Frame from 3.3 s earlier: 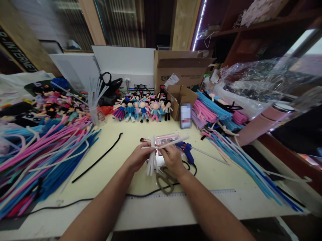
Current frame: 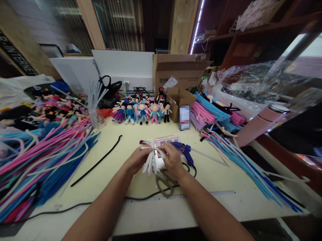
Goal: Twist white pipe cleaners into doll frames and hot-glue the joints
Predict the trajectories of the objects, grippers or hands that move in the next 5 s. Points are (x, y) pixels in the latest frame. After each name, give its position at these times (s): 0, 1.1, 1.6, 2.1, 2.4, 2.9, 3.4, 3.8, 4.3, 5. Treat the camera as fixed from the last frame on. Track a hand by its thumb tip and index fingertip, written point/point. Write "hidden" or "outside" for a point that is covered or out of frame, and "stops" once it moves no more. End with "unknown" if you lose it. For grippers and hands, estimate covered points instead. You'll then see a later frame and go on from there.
white pipe cleaner bundle: (153, 149) (155, 149) (155, 149) (155, 150) (159, 169) (161, 164) (161, 146) (160, 144) (154, 151) (153, 149)
right hand: (160, 151)/(157, 151) (160, 149)/(162, 153) (160, 149)/(160, 152) (161, 149)/(162, 151) (163, 162)/(163, 162) (167, 160)/(165, 160) (168, 146)/(167, 148) (169, 146)/(167, 147) (162, 151)/(158, 150) (161, 150)/(159, 150)

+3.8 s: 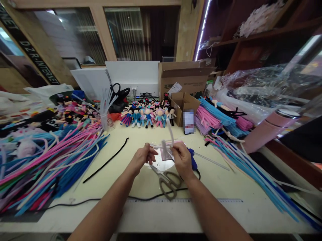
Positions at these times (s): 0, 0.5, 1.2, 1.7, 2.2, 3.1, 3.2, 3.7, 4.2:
white pipe cleaner bundle: (164, 147) (158, 153) (157, 151) (160, 151) (157, 151) stops
left hand: (149, 142)/(157, 156) (158, 147)/(162, 152) (159, 153)/(160, 149) (160, 154)/(161, 151) (156, 148)/(161, 155) (158, 155)/(159, 153) (158, 155)/(159, 153) (154, 145)/(156, 157) (157, 151)/(159, 151)
right hand: (172, 148)/(170, 150) (165, 154)/(162, 152) (164, 152)/(162, 152) (164, 152)/(165, 154) (167, 153)/(162, 152) (163, 152)/(163, 157) (163, 153)/(164, 157) (168, 152)/(165, 153) (164, 153)/(161, 153)

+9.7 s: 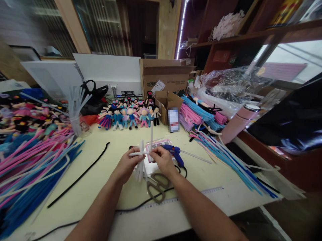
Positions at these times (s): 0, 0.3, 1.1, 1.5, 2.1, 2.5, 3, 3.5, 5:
left hand: (144, 156)/(142, 152) (143, 157)/(141, 153) (138, 149)/(146, 159) (142, 156)/(145, 155) (143, 158)/(146, 156) (142, 155)/(145, 154) (142, 154)/(143, 153) (145, 158)/(143, 149) (138, 148)/(143, 154)

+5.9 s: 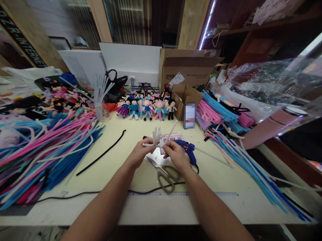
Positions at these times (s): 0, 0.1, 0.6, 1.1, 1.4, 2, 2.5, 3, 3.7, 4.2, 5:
white pipe cleaner bundle: (155, 145) (156, 144) (161, 140) (154, 146) (155, 145) (156, 144) (157, 144) (159, 146) (157, 143) (161, 141) (156, 144)
left hand: (156, 148)/(158, 145) (156, 148)/(157, 145) (152, 140)/(153, 141) (157, 144)/(157, 146) (156, 147)/(156, 144) (158, 148)/(158, 144) (159, 148)/(159, 143) (157, 145)/(159, 144) (158, 147)/(156, 144) (152, 139)/(155, 144) (155, 149)/(157, 145)
right hand: (163, 146)/(165, 149) (163, 146)/(165, 149) (170, 143)/(170, 145) (165, 146)/(165, 148) (164, 146)/(165, 149) (166, 145)/(167, 147) (167, 143)/(168, 146) (167, 144)/(169, 146) (165, 145)/(167, 147) (171, 142)/(173, 144) (166, 145)/(167, 147)

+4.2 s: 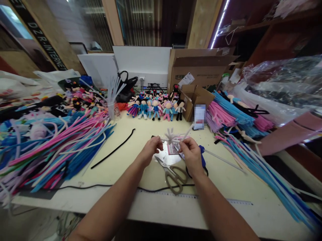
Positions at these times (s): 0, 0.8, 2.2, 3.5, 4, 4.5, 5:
white pipe cleaner bundle: (170, 141) (165, 143) (166, 145) (166, 143) (167, 143) (167, 145) (159, 158)
left hand: (161, 138)/(164, 143) (164, 148)/(166, 145) (166, 143)/(167, 144) (166, 148)/(165, 143) (167, 146)/(169, 144) (162, 138)/(164, 134) (190, 116)/(201, 112)
right hand: (180, 143)/(182, 145) (175, 145)/(176, 147) (175, 144)/(177, 147) (175, 144)/(176, 147) (178, 144)/(179, 148) (176, 144)/(178, 147) (167, 155)/(167, 155)

